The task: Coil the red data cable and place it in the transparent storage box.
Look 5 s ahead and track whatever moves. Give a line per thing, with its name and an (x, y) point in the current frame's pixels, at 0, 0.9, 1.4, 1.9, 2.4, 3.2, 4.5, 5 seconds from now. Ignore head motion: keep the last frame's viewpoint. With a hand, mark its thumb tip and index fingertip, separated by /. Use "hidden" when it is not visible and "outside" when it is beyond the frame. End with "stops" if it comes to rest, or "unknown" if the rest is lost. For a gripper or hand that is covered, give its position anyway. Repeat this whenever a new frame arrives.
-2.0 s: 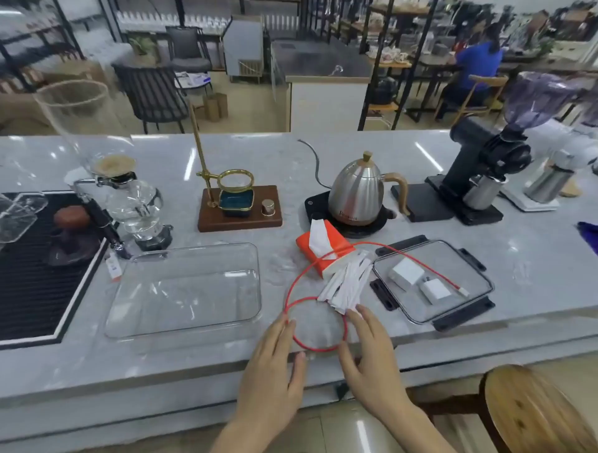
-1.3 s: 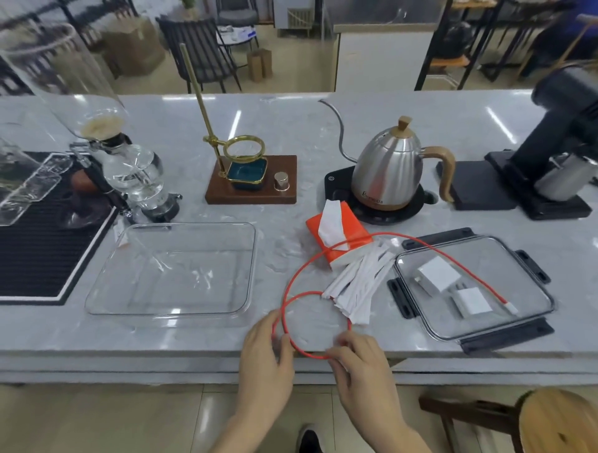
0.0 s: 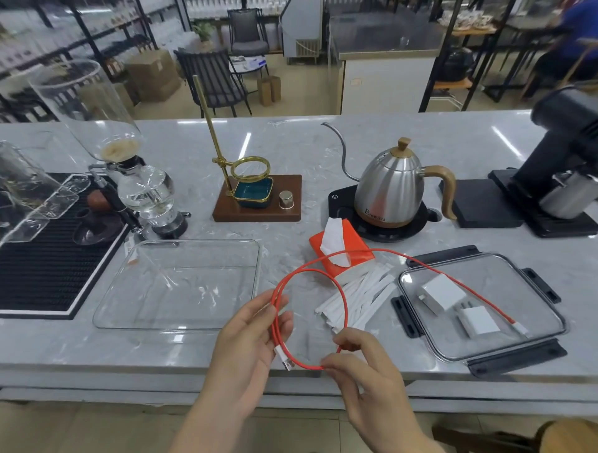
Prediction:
red data cable: (329, 276) (342, 279) (349, 278) (348, 265) (334, 256) (326, 247) (345, 301) (362, 383)
left hand: (273, 310)/(280, 294) (285, 285)/(300, 311) (290, 284)/(304, 309) (279, 267)/(295, 288) (260, 262)/(274, 277) (243, 254)/(267, 261) (360, 329)/(365, 326) (358, 319)/(343, 361)
right hand: (333, 362)/(327, 360) (368, 292)/(365, 269) (380, 243)/(372, 236) (444, 241)/(439, 228) (507, 243)/(512, 238) (477, 294)/(482, 300) (350, 390)/(352, 380) (347, 363)/(360, 362)

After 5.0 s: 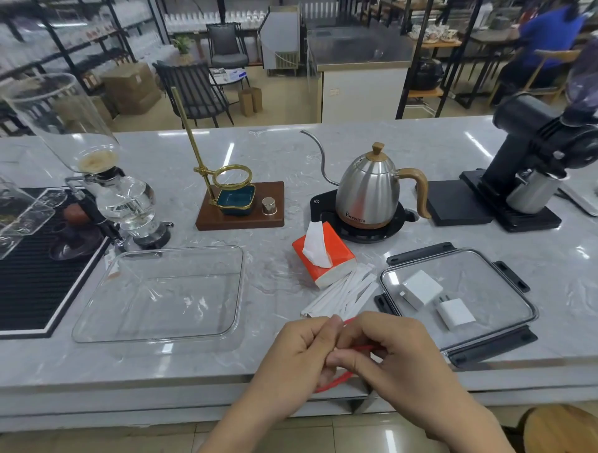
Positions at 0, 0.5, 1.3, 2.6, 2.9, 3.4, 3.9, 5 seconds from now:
red data cable: (344, 375) (343, 318) (341, 286) (328, 267) (305, 260) (282, 251) (284, 254) (236, 254)
left hand: (339, 314)/(326, 357) (326, 307)/(307, 350) (289, 289)/(286, 322) (284, 308)/(303, 291) (260, 305)/(274, 282) (232, 297)/(248, 291) (220, 290)/(241, 306) (166, 296)/(197, 308)
right hand: (329, 357)/(342, 355) (355, 327)/(360, 325) (380, 313)/(383, 316) (367, 287)/(368, 299) (343, 290)/(329, 285) (321, 279)/(302, 283) (335, 280)/(310, 301) (276, 302)/(254, 320)

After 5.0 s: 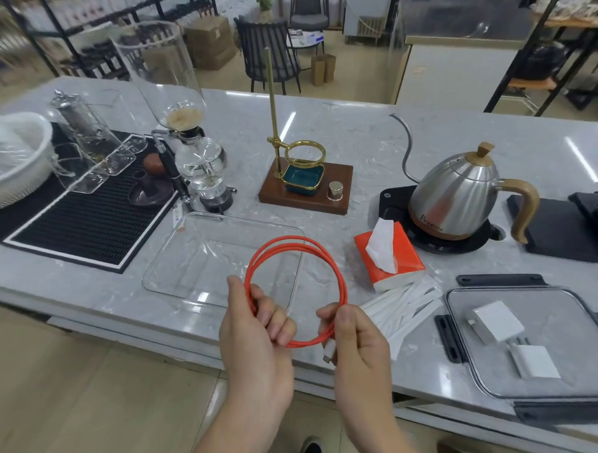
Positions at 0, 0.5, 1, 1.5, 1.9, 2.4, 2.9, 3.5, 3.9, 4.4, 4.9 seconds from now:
red data cable: (308, 246) (276, 221) (246, 219) (250, 237) (247, 242) (236, 243) (238, 248) (239, 254) stops
left hand: (233, 273)/(262, 294) (208, 269)/(226, 249) (181, 250)/(187, 240) (183, 247)/(183, 269) (186, 266)/(185, 273) (185, 267)/(185, 266) (174, 263)/(186, 257) (179, 266)/(182, 261) (176, 271)/(187, 269) (183, 281)/(180, 285) (201, 273)/(195, 287)
right hand: (342, 307)/(315, 320) (288, 273)/(274, 284) (232, 248)/(231, 269) (240, 256)/(249, 269) (236, 253)/(248, 268) (226, 265)/(236, 266) (227, 269)/(235, 273) (226, 272)/(236, 274) (235, 268)/(237, 270) (237, 270)/(245, 275) (236, 269)/(239, 271)

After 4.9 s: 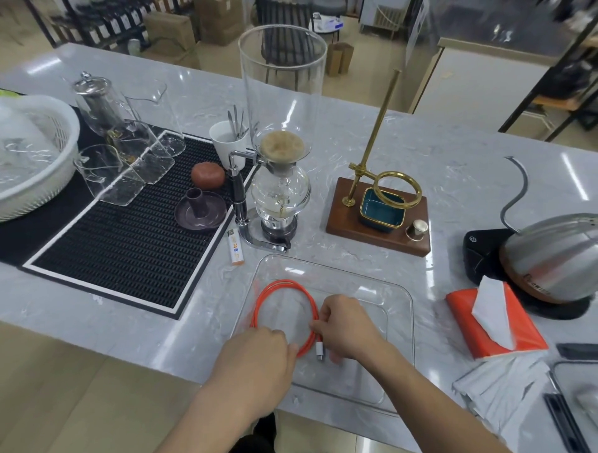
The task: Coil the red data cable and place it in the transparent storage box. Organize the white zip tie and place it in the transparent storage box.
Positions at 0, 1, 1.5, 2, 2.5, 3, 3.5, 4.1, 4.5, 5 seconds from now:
red data cable: (306, 292) (307, 295) (312, 303) stops
bunch of white zip ties: (500, 387) (500, 387) (500, 387) (500, 387) (500, 387) (517, 390) (516, 391) (535, 405) (535, 401) (528, 406)
left hand: (293, 339)/(279, 350) (320, 318)/(323, 311) (417, 353)/(420, 337) (515, 399)/(509, 378) (503, 409)/(527, 401) (531, 421)/(532, 400) (522, 427)/(538, 414) (541, 437)/(588, 436) (529, 436)/(556, 431) (530, 437)/(547, 415)
right hand: (317, 323)/(323, 327) (331, 311)/(341, 308) (443, 352)/(437, 350) (550, 423)/(548, 419) (560, 436)/(566, 414) (545, 426)/(539, 401) (544, 423)/(527, 400) (549, 423)/(520, 409) (532, 417)/(514, 410) (542, 419)/(525, 405)

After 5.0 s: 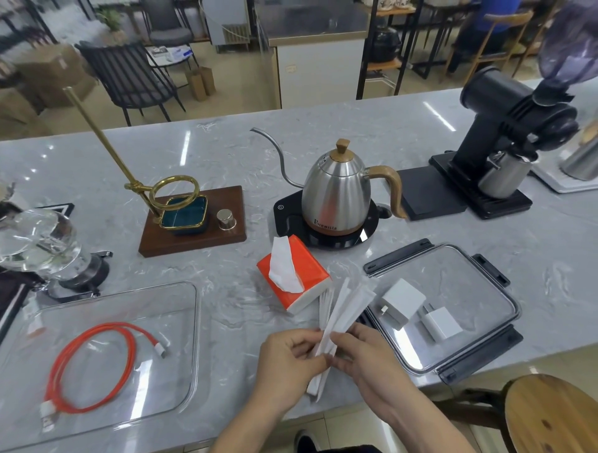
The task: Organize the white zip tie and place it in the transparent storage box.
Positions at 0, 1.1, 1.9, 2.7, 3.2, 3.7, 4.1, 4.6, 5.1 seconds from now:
bunch of white zip ties: (336, 332) (340, 330) (341, 311) (339, 314) (315, 313) (309, 338) (304, 342) (287, 339) (286, 343)
left hand: (331, 359)/(336, 333) (332, 357)/(334, 335) (333, 346)/(321, 339) (363, 313)/(359, 298) (339, 288)/(347, 293) (301, 276)/(306, 322) (291, 288)/(302, 328) (251, 287)/(266, 328) (248, 288)/(263, 327)
right hand: (333, 339)/(323, 333) (326, 343)/(322, 328) (320, 310)/(322, 329) (318, 330)/(314, 329) (300, 334)/(298, 334) (293, 337)/(297, 341) (291, 340)/(295, 344) (288, 346)/(303, 353) (290, 351)/(302, 360)

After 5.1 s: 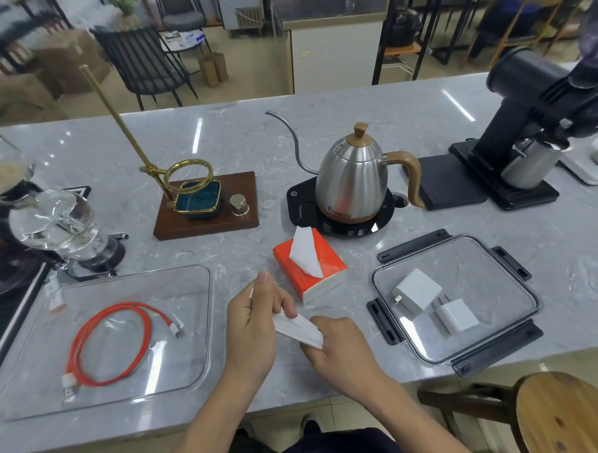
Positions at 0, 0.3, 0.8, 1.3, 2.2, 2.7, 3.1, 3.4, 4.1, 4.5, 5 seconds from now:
red data cable: (143, 315) (143, 315) (143, 315) (143, 315) (143, 315) (143, 315) (143, 315) (143, 315) (143, 315) (143, 315) (150, 327)
bunch of white zip ties: (298, 329) (274, 327) (201, 329) (30, 338) (108, 379) (111, 390) (118, 390) (121, 391) (117, 390) (123, 388) (123, 388)
left hand: (262, 272)/(276, 311) (247, 276)/(270, 305) (219, 314)/(211, 319) (30, 325)/(27, 328) (98, 385)/(85, 379) (95, 393)/(79, 395) (94, 396)/(88, 389) (93, 391)/(95, 381) (90, 393)/(95, 376) (104, 376)/(93, 370) (128, 327)/(144, 321)
right hand: (302, 337)/(313, 346) (288, 343)/(303, 354) (234, 354)/(253, 368) (40, 374)/(89, 342) (101, 395)/(127, 382) (125, 383)/(128, 387) (143, 386)/(141, 380) (149, 386)/(145, 380) (139, 384)/(144, 379) (141, 361)/(140, 362) (159, 337)/(163, 313)

